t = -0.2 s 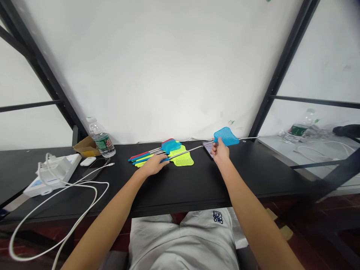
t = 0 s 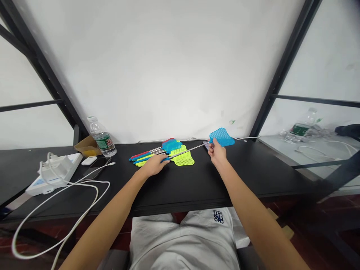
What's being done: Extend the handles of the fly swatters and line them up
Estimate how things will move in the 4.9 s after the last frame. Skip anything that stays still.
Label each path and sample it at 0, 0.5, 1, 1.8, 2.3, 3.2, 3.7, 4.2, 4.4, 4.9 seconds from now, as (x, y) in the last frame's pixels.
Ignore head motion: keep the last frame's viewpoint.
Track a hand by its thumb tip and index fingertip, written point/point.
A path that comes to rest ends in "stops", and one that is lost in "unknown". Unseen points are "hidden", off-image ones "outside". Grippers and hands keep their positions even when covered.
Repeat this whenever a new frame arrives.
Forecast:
blue fly swatter: (193, 149) (190, 150) (189, 152) (190, 148) (192, 152) (210, 150) stops
black smartphone: (208, 146) (208, 146) (208, 146) (208, 146) (211, 147) (227, 146) (223, 142) (202, 129) (188, 121) (189, 125)
left hand: (170, 161)/(167, 164) (175, 161)/(172, 164) (180, 161)/(177, 165) (193, 169)/(189, 176) (194, 167)/(189, 175) (221, 163)/(215, 162) (223, 164)/(218, 163) (218, 160)/(210, 163) (200, 161)/(195, 168) (197, 161)/(193, 167)
right hand: (213, 138)/(210, 141) (201, 142)/(197, 145) (194, 145)/(191, 149) (186, 153)/(190, 160) (205, 151)/(222, 149) (223, 150)/(237, 150) (224, 144)/(235, 151) unknown

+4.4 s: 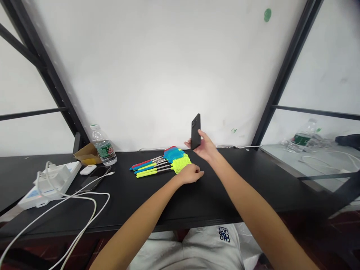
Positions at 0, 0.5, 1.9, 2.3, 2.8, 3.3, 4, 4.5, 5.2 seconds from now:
black smartphone: (196, 131) (193, 134) (200, 138) stops
neon yellow fly swatter: (168, 170) (168, 170) (171, 168) (172, 166) (182, 161) (189, 157) (190, 158) (193, 157) (208, 156)
left hand: (205, 172)/(200, 178) (202, 171)/(198, 177) (172, 172)/(167, 169) (172, 167)/(170, 169) (177, 168)/(173, 172) (185, 168)/(182, 172) (184, 168)/(181, 172) (190, 166)/(188, 171) (205, 162)/(201, 172)
right hand: (198, 130)/(194, 137) (188, 140)/(199, 137) (181, 166)/(193, 162) (188, 163)/(195, 163) (199, 148)/(200, 151) (193, 150)/(189, 155) (192, 152)/(190, 156) (193, 150)/(193, 157) (210, 151)/(209, 154)

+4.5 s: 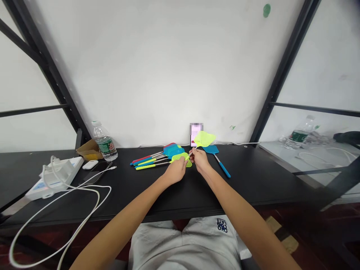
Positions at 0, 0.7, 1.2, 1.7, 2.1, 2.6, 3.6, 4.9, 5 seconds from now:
neon yellow fly swatter: (191, 154) (206, 153) (207, 157) (207, 155) (220, 151) (202, 150) (190, 153) (183, 159) (192, 149)
left hand: (188, 162)/(186, 166) (203, 157)/(198, 167) (200, 165)/(197, 169) (203, 161)/(198, 169) (189, 171)/(180, 175) (176, 169)/(171, 170) (182, 162)/(178, 170) (185, 160)/(183, 166) (185, 161)/(182, 168)
right hand: (191, 146)/(191, 153) (208, 147)/(207, 150) (206, 150)/(210, 152) (207, 147)/(211, 150) (220, 146)/(223, 149) (201, 143)/(199, 151) (195, 146)/(194, 149) (185, 152)/(186, 158) (193, 147)/(195, 153)

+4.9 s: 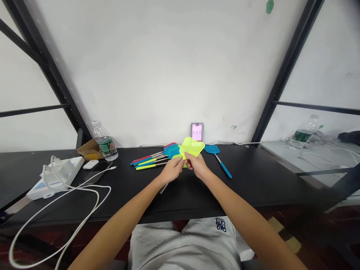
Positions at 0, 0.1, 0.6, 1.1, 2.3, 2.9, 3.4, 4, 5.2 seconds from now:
neon yellow fly swatter: (183, 158) (191, 148) (187, 158) (195, 158) (188, 171) (183, 172) (185, 166) (185, 158) (187, 160)
left hand: (185, 160)/(183, 166) (185, 161)/(182, 168) (185, 164)/(181, 169) (185, 167)/(185, 169) (182, 174)/(180, 173) (177, 166)/(174, 165) (169, 161)/(167, 163) (168, 162)/(168, 163) (184, 166)/(184, 172)
right hand: (184, 152)/(186, 158) (192, 147)/(195, 152) (191, 161)/(196, 166) (203, 160)/(207, 167) (190, 173)/(190, 171) (188, 175)/(188, 169) (193, 161)/(194, 164) (199, 153)/(201, 156) (193, 147)/(190, 157)

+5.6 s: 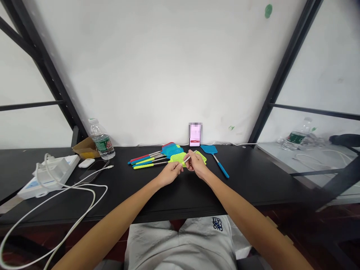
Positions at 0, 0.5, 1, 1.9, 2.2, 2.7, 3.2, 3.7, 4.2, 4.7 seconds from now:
neon yellow fly swatter: (186, 160) (182, 156) (185, 154) (192, 153) (191, 154) (188, 157) (185, 154) (188, 154) (187, 155) (191, 155)
right hand: (189, 150)/(184, 160) (193, 155)/(201, 153) (201, 147)/(203, 149) (202, 143)/(200, 143) (200, 144)/(199, 145) (194, 147)/(194, 149) (182, 155)/(182, 159) (189, 150)/(185, 157) (187, 150)/(185, 156) (194, 146)/(192, 151)

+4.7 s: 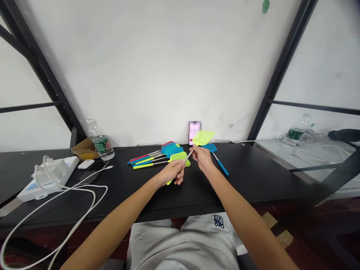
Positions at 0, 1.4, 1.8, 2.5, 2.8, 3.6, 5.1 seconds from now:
neon yellow fly swatter: (190, 154) (190, 159) (199, 156) (199, 152) (194, 151) (189, 153) hidden
left hand: (187, 161)/(183, 169) (191, 165)/(185, 172) (189, 171)/(183, 175) (179, 165)/(175, 172) (178, 163)/(176, 170) (180, 162)/(178, 169) (183, 167)/(182, 169)
right hand: (193, 145)/(191, 150) (198, 142)/(197, 148) (211, 139)/(209, 144) (218, 141)/(215, 142) (204, 144)/(201, 146) (193, 149)/(189, 153) unknown

